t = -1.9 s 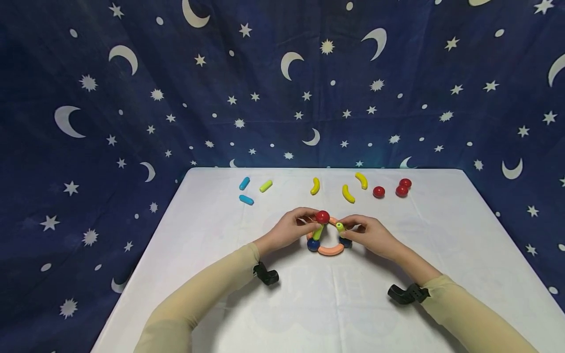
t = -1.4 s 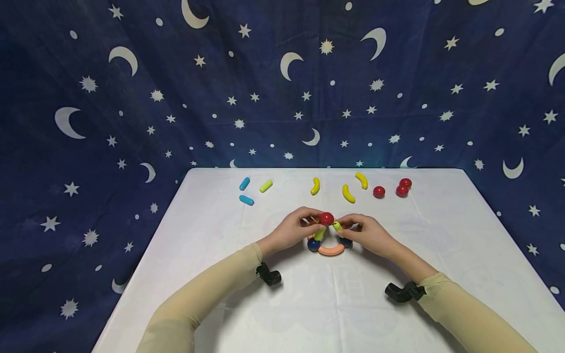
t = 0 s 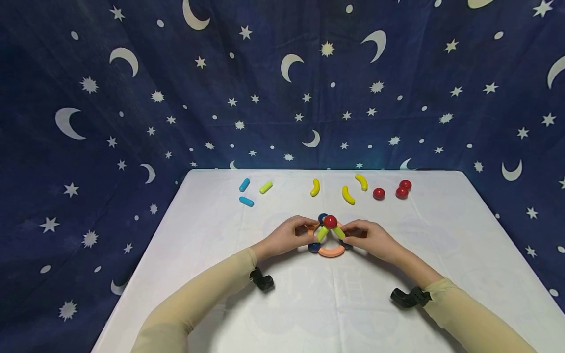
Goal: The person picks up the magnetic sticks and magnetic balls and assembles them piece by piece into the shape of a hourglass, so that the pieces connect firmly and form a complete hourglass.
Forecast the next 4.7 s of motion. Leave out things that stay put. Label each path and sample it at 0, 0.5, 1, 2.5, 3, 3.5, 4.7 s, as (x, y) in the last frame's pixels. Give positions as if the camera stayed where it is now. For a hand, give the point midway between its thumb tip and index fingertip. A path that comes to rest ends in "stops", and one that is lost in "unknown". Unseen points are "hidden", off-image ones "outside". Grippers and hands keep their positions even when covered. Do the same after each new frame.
blue magnetic stick: (246, 201) (246, 201) (246, 201) (246, 201) (246, 201) (248, 202) (281, 199)
left hand: (320, 232) (315, 244) (308, 230) (308, 222) (273, 202) (251, 200) (282, 202)
right hand: (344, 237) (347, 237) (342, 244) (340, 221) (341, 227) stops

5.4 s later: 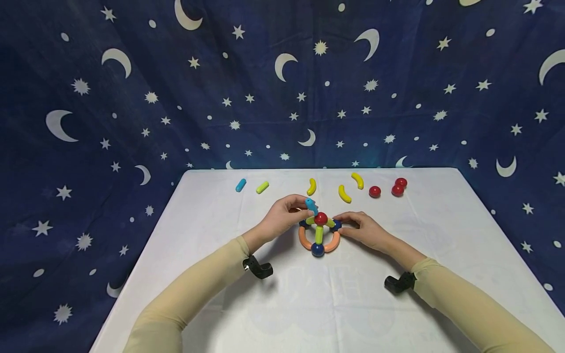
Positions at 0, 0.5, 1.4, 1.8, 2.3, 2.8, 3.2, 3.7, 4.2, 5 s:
blue magnetic stick: (312, 206) (315, 208) (314, 209) (314, 209) (314, 207) (314, 199) (317, 204) (323, 208) stops
left hand: (315, 210) (318, 212) (303, 222) (305, 228) (310, 237) (299, 228) (299, 220) (306, 219) (272, 197) (240, 183)
right hand: (338, 225) (338, 225) (337, 225) (338, 224) (338, 228) (336, 239) (324, 253) (342, 234) (338, 235) (337, 235)

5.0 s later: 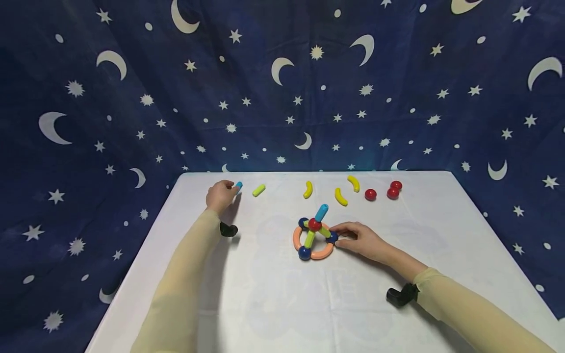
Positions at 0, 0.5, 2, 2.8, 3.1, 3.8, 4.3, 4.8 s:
blue magnetic stick: (237, 186) (237, 187) (302, 212) (306, 215) (307, 215) (306, 215) (307, 210) (307, 210)
left hand: (236, 186) (234, 189) (304, 214) (310, 219) (311, 221) (306, 242) (300, 244) (301, 245)

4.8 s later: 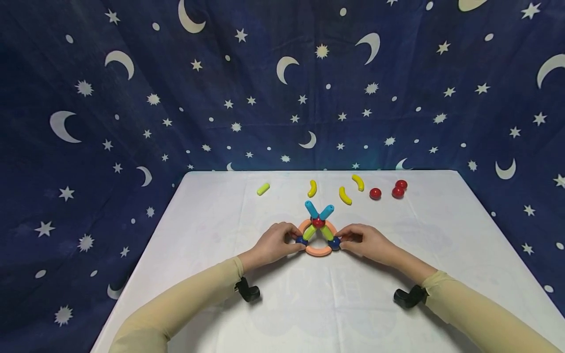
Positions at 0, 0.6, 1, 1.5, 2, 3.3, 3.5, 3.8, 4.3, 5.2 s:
red magnetic ball: (398, 193) (398, 193) (397, 192) (397, 192) (398, 193) (314, 189) (308, 190) (304, 195) stops
left hand: (305, 244) (306, 243) (305, 244) (305, 244) (303, 241) (313, 207) (311, 208) (311, 208) (314, 210) (328, 217)
right hand: (341, 242) (404, 195) (405, 192) (406, 192) (406, 195) (320, 190) (313, 190) (308, 194) (308, 197) (348, 174)

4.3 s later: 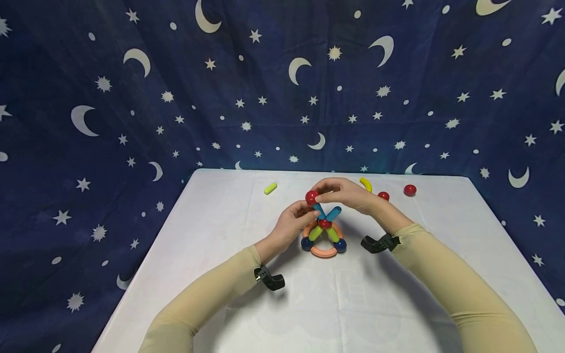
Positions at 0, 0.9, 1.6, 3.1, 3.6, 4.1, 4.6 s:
red magnetic ball: (383, 196) (383, 196) (384, 198) (366, 191) (350, 201) (346, 204) (344, 201)
left hand: (321, 211) (336, 219) stops
right hand: (316, 197) (357, 176) (394, 188) (369, 189) (354, 200) (349, 204) (348, 201)

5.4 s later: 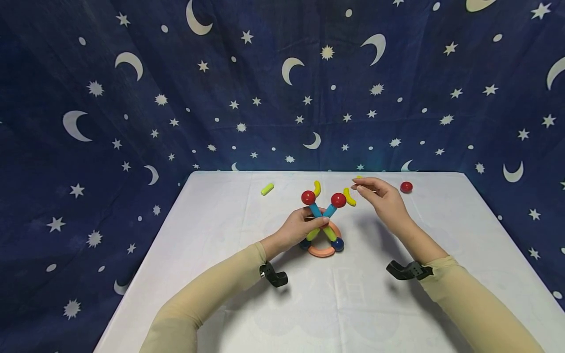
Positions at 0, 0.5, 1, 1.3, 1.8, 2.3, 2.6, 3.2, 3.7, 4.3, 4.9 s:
yellow curved magnetic stick: (360, 178) (360, 178) (360, 178) (360, 182) (360, 181) (365, 191) (372, 206) (377, 219) (376, 203) (351, 185) (340, 182)
right hand: (358, 184) (373, 178) (375, 183) (370, 181) (369, 184) (375, 194) (381, 208) (382, 219) (378, 203) (355, 182) (342, 180)

